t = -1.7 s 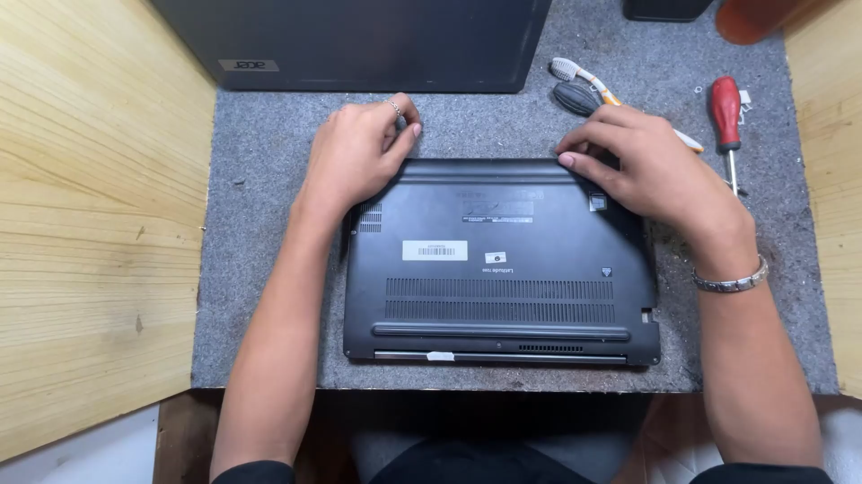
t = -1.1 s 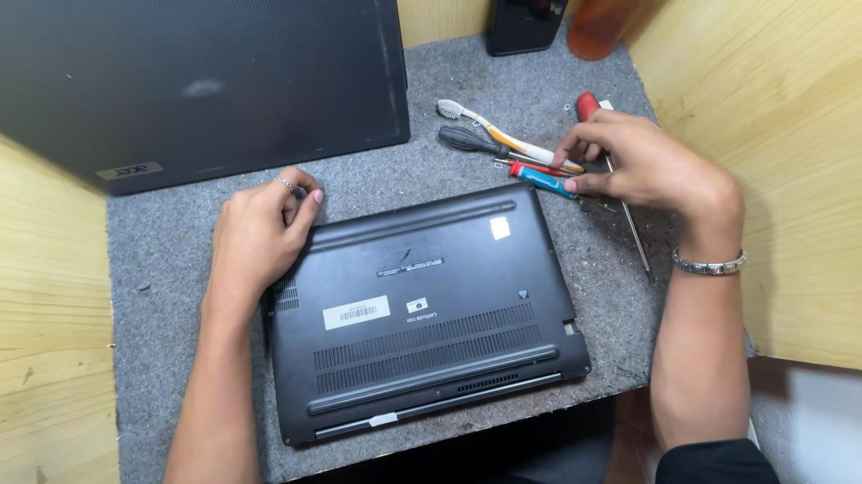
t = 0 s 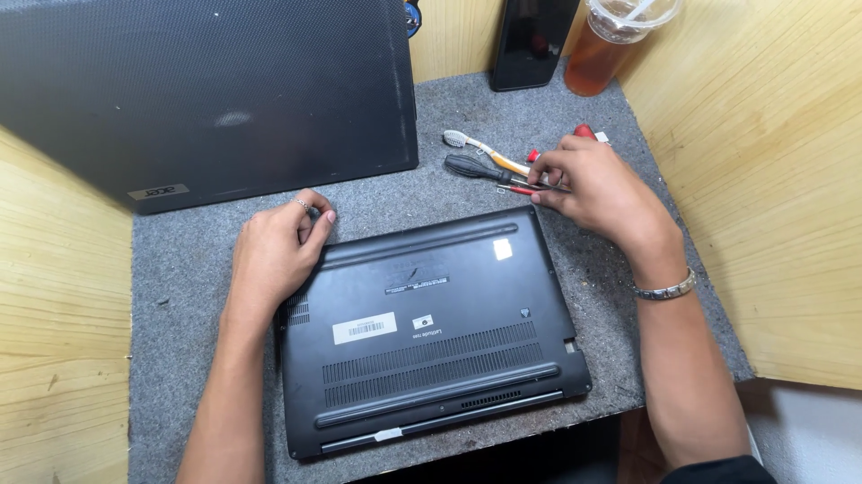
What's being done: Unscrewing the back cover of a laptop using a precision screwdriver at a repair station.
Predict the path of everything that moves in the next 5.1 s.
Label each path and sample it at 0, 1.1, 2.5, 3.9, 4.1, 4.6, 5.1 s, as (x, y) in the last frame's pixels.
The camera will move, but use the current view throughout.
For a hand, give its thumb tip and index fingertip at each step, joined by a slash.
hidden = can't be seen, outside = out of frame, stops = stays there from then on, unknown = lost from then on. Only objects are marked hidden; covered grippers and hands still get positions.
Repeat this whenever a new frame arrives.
thin red precision screwdriver: (528, 191) (559, 194) (414, 284) (404, 295) (405, 298) stops
long black-handled screwdriver: (515, 180) (531, 180) (522, 201) stops
left hand: (328, 217)/(326, 218) (326, 214)/(322, 218) (430, 298)/(439, 287) (427, 295)/(421, 307) (430, 299)/(423, 310) (439, 308)/(416, 319) (435, 307)/(424, 308)
right hand: (538, 199)/(535, 184) (540, 201)/(534, 180) (445, 299)/(444, 267) (420, 310)/(425, 305) (421, 311)/(428, 306) (413, 316)/(423, 318) (426, 315)/(440, 321)

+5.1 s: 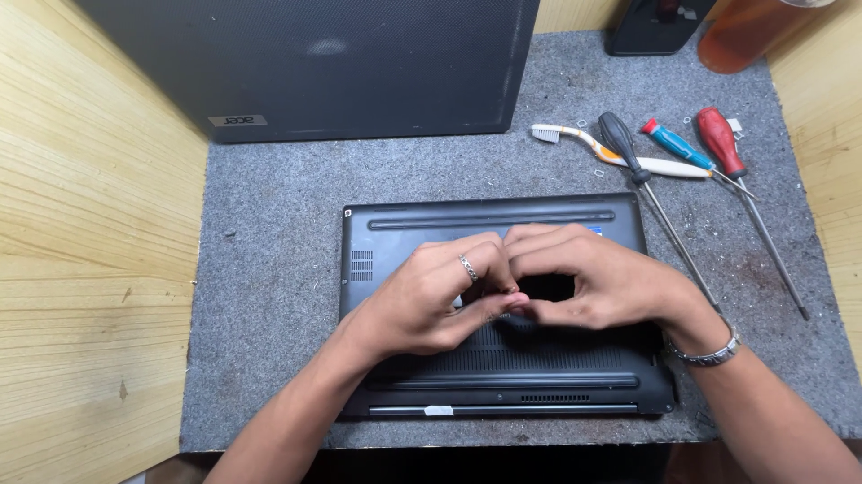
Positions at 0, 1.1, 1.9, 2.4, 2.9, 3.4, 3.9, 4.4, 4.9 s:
thin red precision screwdriver: (512, 290) (509, 282) (492, 290) (478, 276) (448, 262) (448, 265) (451, 264) (453, 267) (474, 279)
left hand: (522, 298)/(510, 297) (508, 287)/(518, 289) (515, 299)/(513, 295) (522, 289)/(482, 283) (480, 226)/(411, 262) (475, 220)/(412, 262) (472, 216)/(413, 259) (475, 219)/(416, 261) (506, 254)/(449, 266)
right hand: (506, 303)/(521, 313) (502, 303)/(523, 294) (502, 293)/(508, 304) (499, 291)/(498, 296) (493, 309)/(501, 300) (493, 302)/(505, 295) (490, 309)/(506, 299) (508, 304)/(518, 296) (534, 265)/(536, 257)

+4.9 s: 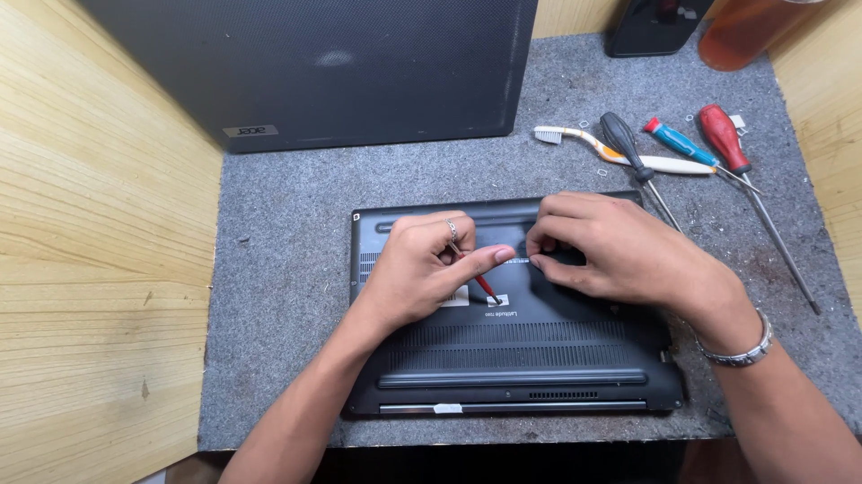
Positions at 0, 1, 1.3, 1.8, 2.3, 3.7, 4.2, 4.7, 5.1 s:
thin red precision screwdriver: (477, 277) (474, 272) (477, 277) (475, 273) (469, 273) (449, 244) (445, 241) stops
left hand: (507, 252)/(452, 265) (500, 239)/(444, 260) (504, 248)/(448, 261) (514, 260)/(460, 271) (523, 272)/(458, 284) (459, 194)/(449, 231) (454, 191)/(443, 229) stops
right hand: (536, 263)/(538, 255) (529, 268)/(530, 262) (529, 269)/(530, 263) (529, 271)/(537, 262) (500, 291)/(514, 294) (498, 297)/(516, 296) (497, 295)/(516, 294) (497, 296)/(507, 287) (502, 294)/(512, 293)

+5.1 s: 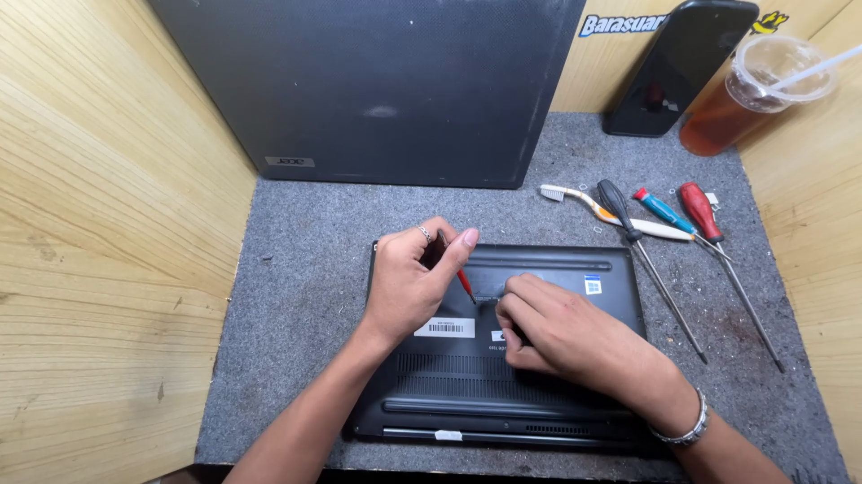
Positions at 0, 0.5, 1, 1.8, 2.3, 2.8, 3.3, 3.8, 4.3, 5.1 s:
thin red precision screwdriver: (461, 276) (461, 273) (461, 274) (464, 275) (460, 277) (472, 282) (491, 299) (490, 298) (494, 303) (509, 319)
left hand: (474, 234)/(458, 265) (472, 229)/(457, 263) (475, 230)/(458, 263) (476, 231)/(459, 263) (472, 232)/(458, 264) (479, 238)/(477, 270) (496, 274)/(491, 293) (494, 266)/(491, 290) (499, 275)/(493, 295) (540, 335)/(506, 327)
right hand: (508, 330)/(517, 330) (510, 337)/(513, 331) (504, 336)/(515, 334) (507, 338)/(518, 335) (512, 359)/(519, 326) (540, 328)/(538, 309) (532, 348)/(524, 313) (533, 349)/(527, 316) (534, 349)/(526, 316) (512, 348)/(505, 332)

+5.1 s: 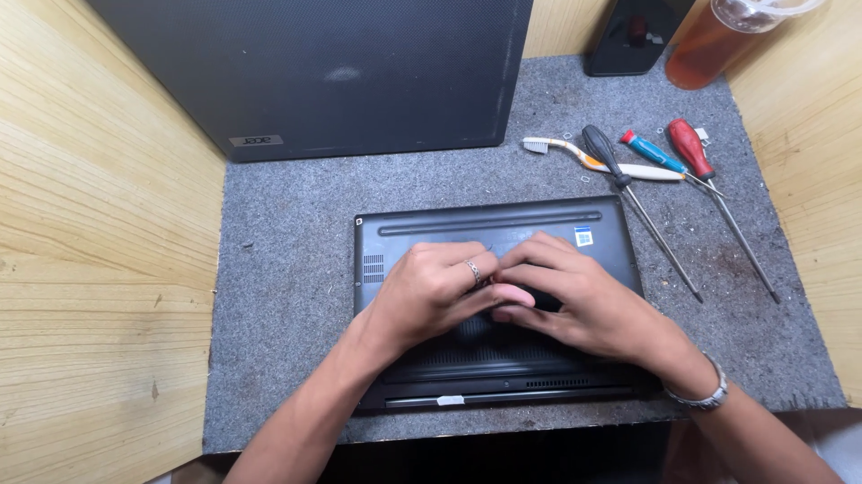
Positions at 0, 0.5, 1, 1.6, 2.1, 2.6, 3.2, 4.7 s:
thin red precision screwdriver: (490, 280) (482, 262) (491, 255) (480, 262) (479, 262) (473, 261) (464, 239) (456, 228)
left hand: (522, 291)/(488, 288) (517, 269)/(485, 272) (510, 264)/(494, 272) (484, 234)/(475, 248) (484, 235)/(476, 250) (475, 226)/(474, 255) (458, 202)/(460, 229) (451, 193)/(453, 217)
right hand: (499, 308)/(490, 293) (489, 298)/(500, 292) (500, 281)/(501, 297) (517, 269)/(499, 269) (517, 268)/(499, 269) (505, 306)/(499, 295) (500, 298)/(511, 295) (505, 289)/(517, 278)

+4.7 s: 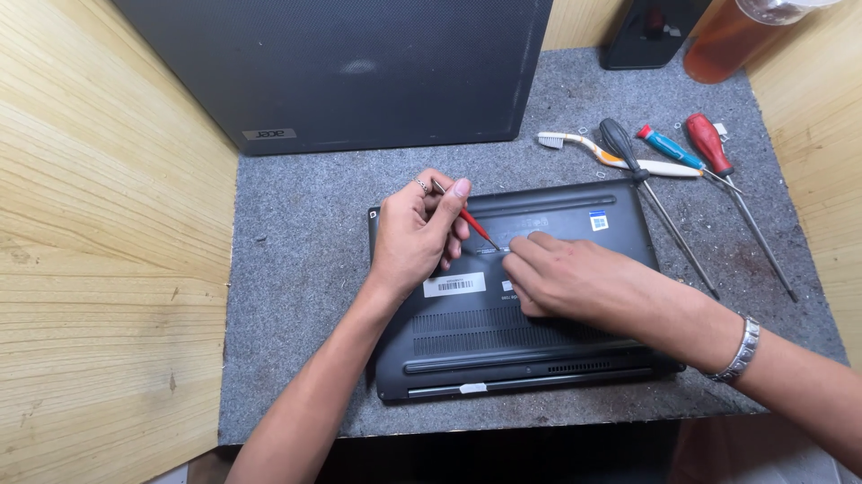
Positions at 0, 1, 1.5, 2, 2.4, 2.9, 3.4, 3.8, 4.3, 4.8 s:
thin red precision screwdriver: (469, 219) (512, 267) (513, 263) (515, 259) (516, 255) (513, 252) (518, 256) (522, 260) (527, 265) (501, 248)
left hand: (465, 183)/(466, 209) (529, 253)/(514, 255) (576, 278)/(544, 282) (568, 285)/(561, 278) (540, 273)/(548, 263) (532, 265)/(524, 264) (541, 279)/(532, 275) (577, 294)/(558, 296) (534, 268)/(522, 272) (514, 220)/(476, 250)
right hand: (516, 282)/(528, 270) (520, 293)/(519, 282) (535, 293)/(545, 294) (533, 290)/(544, 288) (520, 291)/(530, 285) (519, 293)/(535, 289) (520, 294)/(530, 285) (528, 300)/(532, 290) (523, 278)/(533, 292) (519, 288)/(516, 278)

